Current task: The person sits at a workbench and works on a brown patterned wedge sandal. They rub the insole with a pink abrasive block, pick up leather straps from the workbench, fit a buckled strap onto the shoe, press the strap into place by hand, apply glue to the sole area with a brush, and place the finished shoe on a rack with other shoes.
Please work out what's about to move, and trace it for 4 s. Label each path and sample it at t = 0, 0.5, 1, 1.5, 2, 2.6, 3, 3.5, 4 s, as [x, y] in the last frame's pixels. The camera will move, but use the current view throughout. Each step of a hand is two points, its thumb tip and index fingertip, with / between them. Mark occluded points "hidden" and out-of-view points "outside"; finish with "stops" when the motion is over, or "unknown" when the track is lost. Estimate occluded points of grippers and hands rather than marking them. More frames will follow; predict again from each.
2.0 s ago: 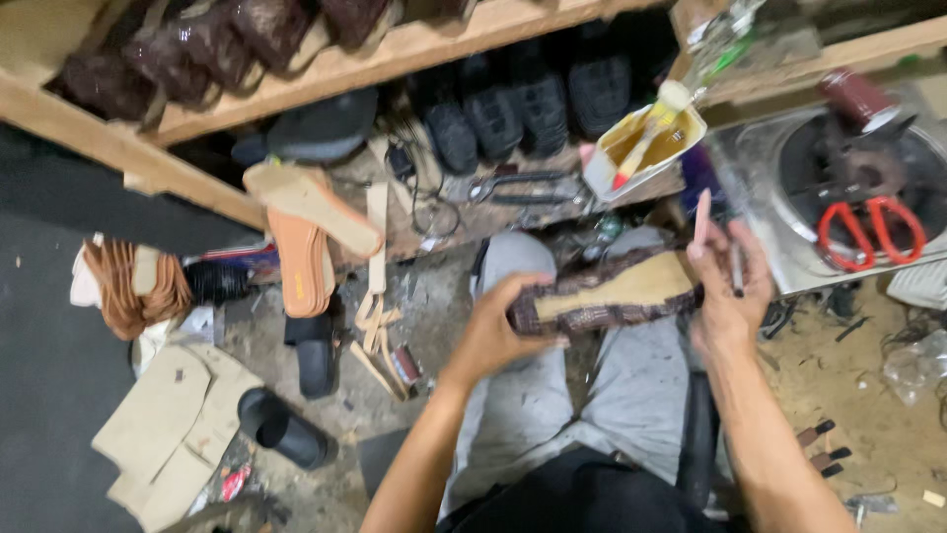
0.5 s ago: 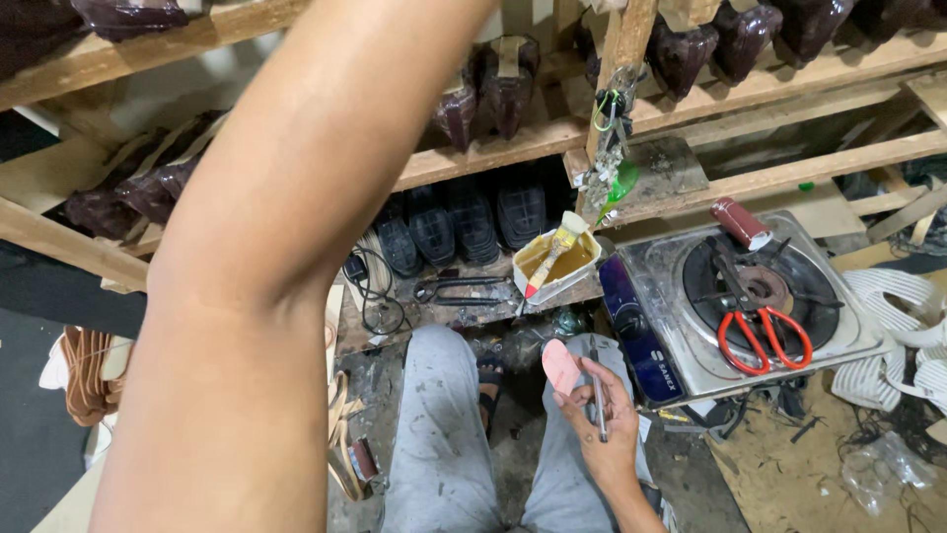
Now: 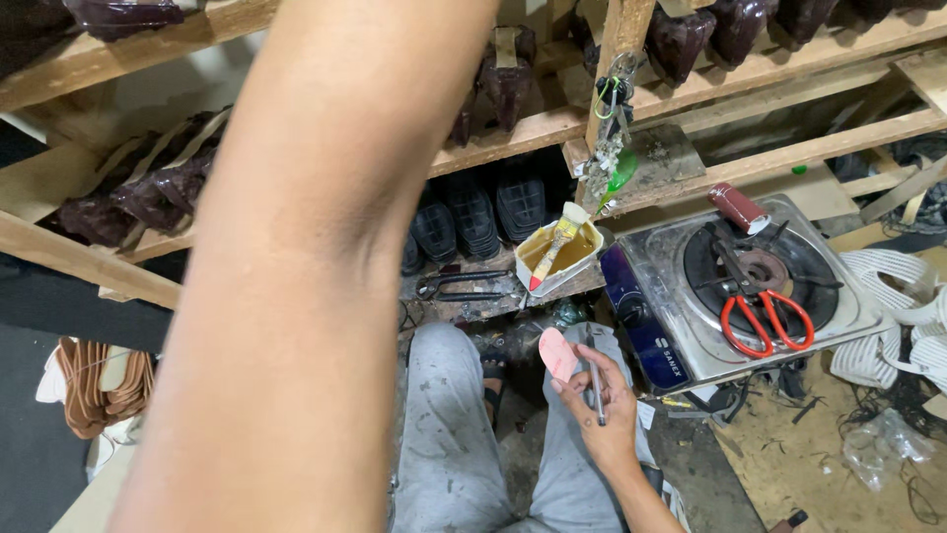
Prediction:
pink heel-shaped template: [556, 354] [604, 338] [625, 326] [488, 348] [470, 361] [476, 362] [475, 363] stops
silver pen: [595, 382] [639, 380] [666, 370] [539, 361] [507, 368] [562, 335] [554, 347] [538, 361] [515, 373]
brown patterned shoe on last: hidden [464, 87] [527, 359] [512, 354] [519, 362] [518, 362] [521, 361] [526, 361] [516, 359]
right hand: [558, 388]/[579, 350] [608, 371]/[629, 340] [626, 359]/[655, 325] [505, 377]/[506, 331] [483, 391]/[474, 342] [529, 335]/[520, 321] [525, 347]/[518, 340] [507, 358]/[509, 353] [487, 375]/[487, 338]

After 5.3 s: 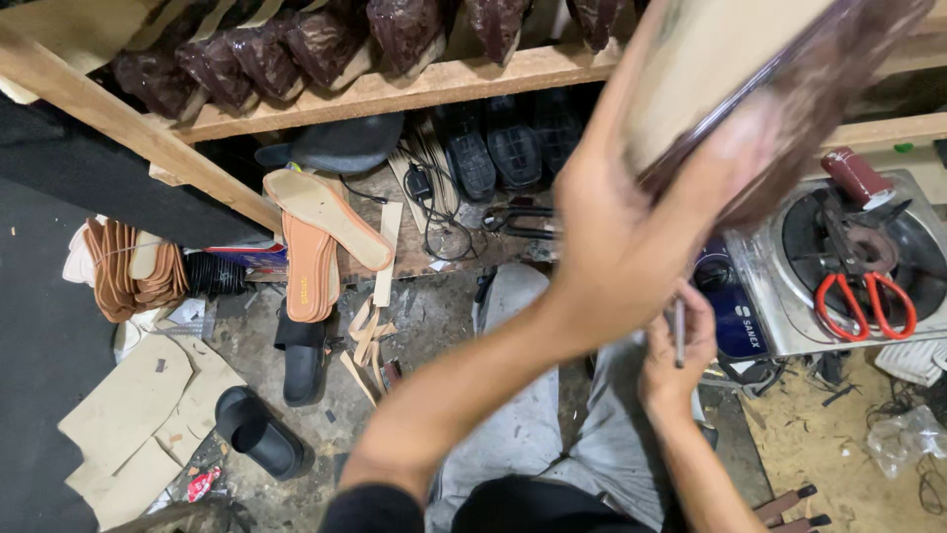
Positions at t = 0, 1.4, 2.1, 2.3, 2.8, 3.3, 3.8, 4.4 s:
pink heel-shaped template: hidden [727, 289] [577, 315] [545, 322] [543, 322] [547, 319] [545, 318] [670, 277]
silver pen: [679, 329] [738, 344] [633, 346] [596, 342] [590, 342] [639, 337] [627, 337] [704, 321]
brown patterned shoe on last: hidden hidden [587, 318] [596, 321] [602, 323] [604, 320] [598, 319] [596, 342]
right hand: [651, 309]/[680, 284] [717, 315]/[741, 301] [585, 349]/[603, 298] [561, 355]/[567, 305] [559, 352]/[560, 304] [602, 326]/[598, 321] [585, 327]/[584, 307] [656, 302]/[694, 277]

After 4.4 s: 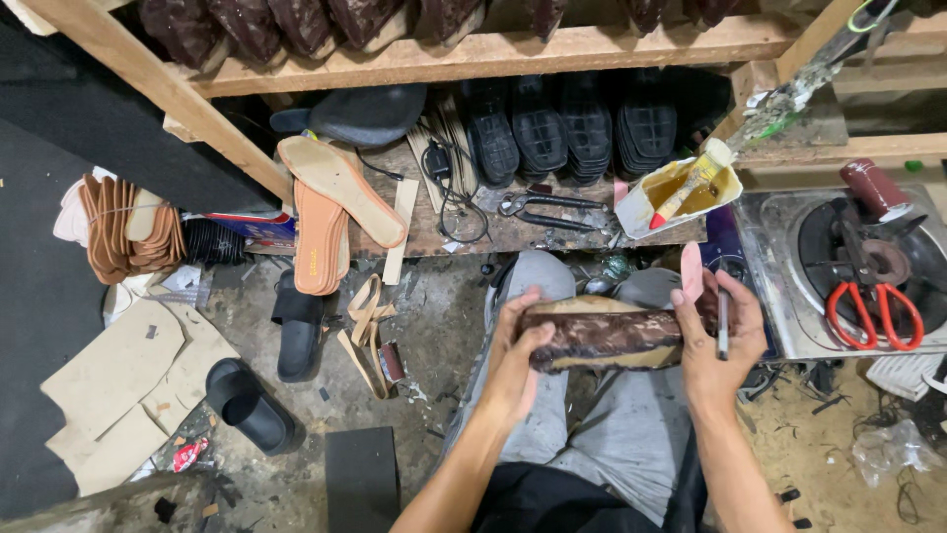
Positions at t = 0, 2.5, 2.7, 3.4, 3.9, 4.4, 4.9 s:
pink heel-shaped template: [691, 272] [742, 290] [825, 291] [603, 284] [564, 293] stops
silver pen: [722, 318] [753, 341] [816, 352] [657, 314] [613, 309] [647, 310] [651, 310]
brown patterned shoe on last: hidden hidden [688, 287] [620, 296] [612, 302] stops
right hand: [675, 297]/[716, 274] [723, 312]/[758, 298] [788, 316]/[824, 307] [604, 320]/[626, 268] [576, 327]/[583, 277] [605, 300]/[603, 271] [614, 301]/[608, 292]

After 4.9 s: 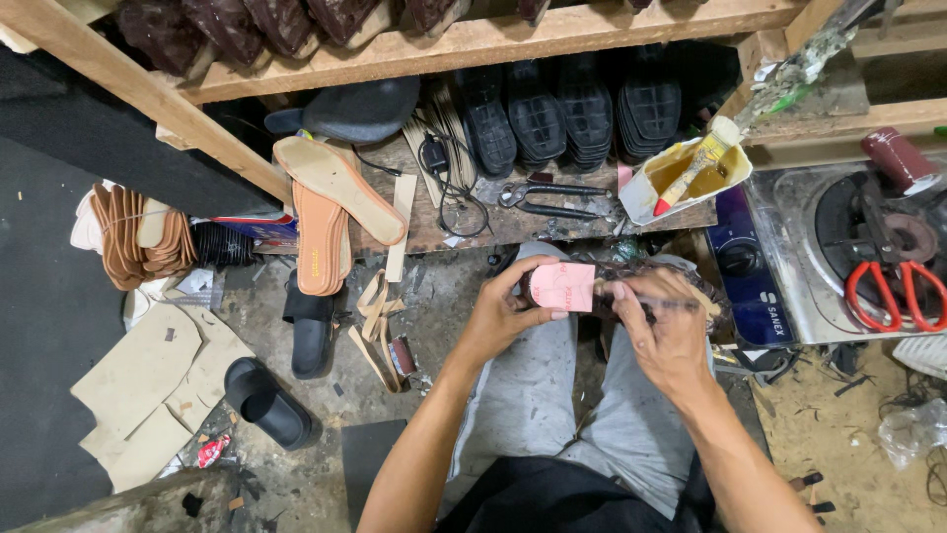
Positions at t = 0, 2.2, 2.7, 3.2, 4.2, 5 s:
pink heel-shaped template: [562, 286] [644, 282] [642, 282] [707, 273] [568, 290] [554, 292]
silver pen: [656, 301] [680, 327] [676, 324] [730, 331] [621, 316] [606, 314]
brown patterned shoe on last: hidden hidden hidden [475, 11] [613, 293] [617, 297]
right hand: [618, 293]/[611, 284] [636, 316]/[670, 281] [635, 315]/[666, 279] [695, 304]/[734, 282] [579, 328]/[596, 269] [573, 327]/[583, 273]

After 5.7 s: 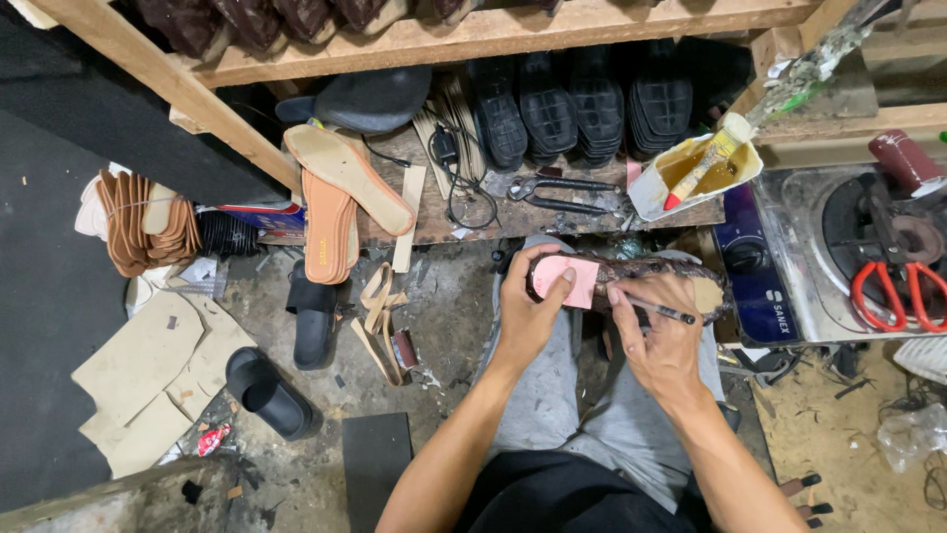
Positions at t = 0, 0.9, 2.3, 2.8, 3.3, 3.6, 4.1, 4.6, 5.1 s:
pink heel-shaped template: [565, 280] [741, 232] [648, 272] [653, 273] [677, 266] [879, 282] [681, 247] [569, 291] [565, 291]
silver pen: [653, 306] [762, 299] [684, 324] [688, 323] [712, 318] [861, 350] [721, 306] [626, 320] [621, 321]
brown patterned shoe on last: hidden hidden hidden hidden outside [665, 328] [610, 290] [625, 299] [623, 296]
left hand: [570, 274]/[557, 249] [529, 264]/[548, 250] unknown
right hand: [613, 295]/[617, 288] [730, 262]/[762, 241] [642, 309]/[668, 273] [647, 309]/[671, 275] [672, 298]/[700, 269] [842, 306]/[878, 301] [665, 285]/[704, 250] [585, 325]/[592, 278] [580, 324]/[588, 275]

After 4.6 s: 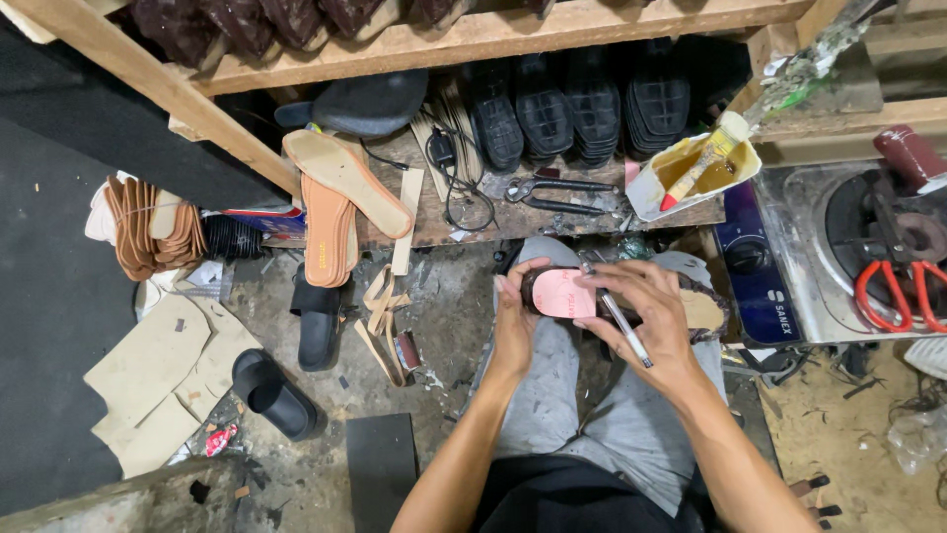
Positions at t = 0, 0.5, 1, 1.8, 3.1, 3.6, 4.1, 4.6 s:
pink heel-shaped template: [564, 293] [561, 293] [559, 290] [560, 290] [821, 226] [617, 279] [616, 280] [569, 288]
silver pen: [621, 323] [617, 323] [630, 320] [647, 317] [807, 312] [657, 320] [655, 320] [634, 333]
left hand: [497, 284]/[543, 262] [563, 290]/[546, 263] [560, 290]/[544, 264] [560, 286]/[541, 262] [512, 331]/[524, 289] outside [488, 27]/outside [560, 291]/[559, 273]
right hand: [581, 327]/[587, 280] [576, 326]/[583, 278] [586, 315]/[596, 274] [603, 300]/[602, 292] [764, 271]/[810, 248] [614, 310]/[641, 271] [613, 310]/[642, 270] [594, 328]/[616, 285]

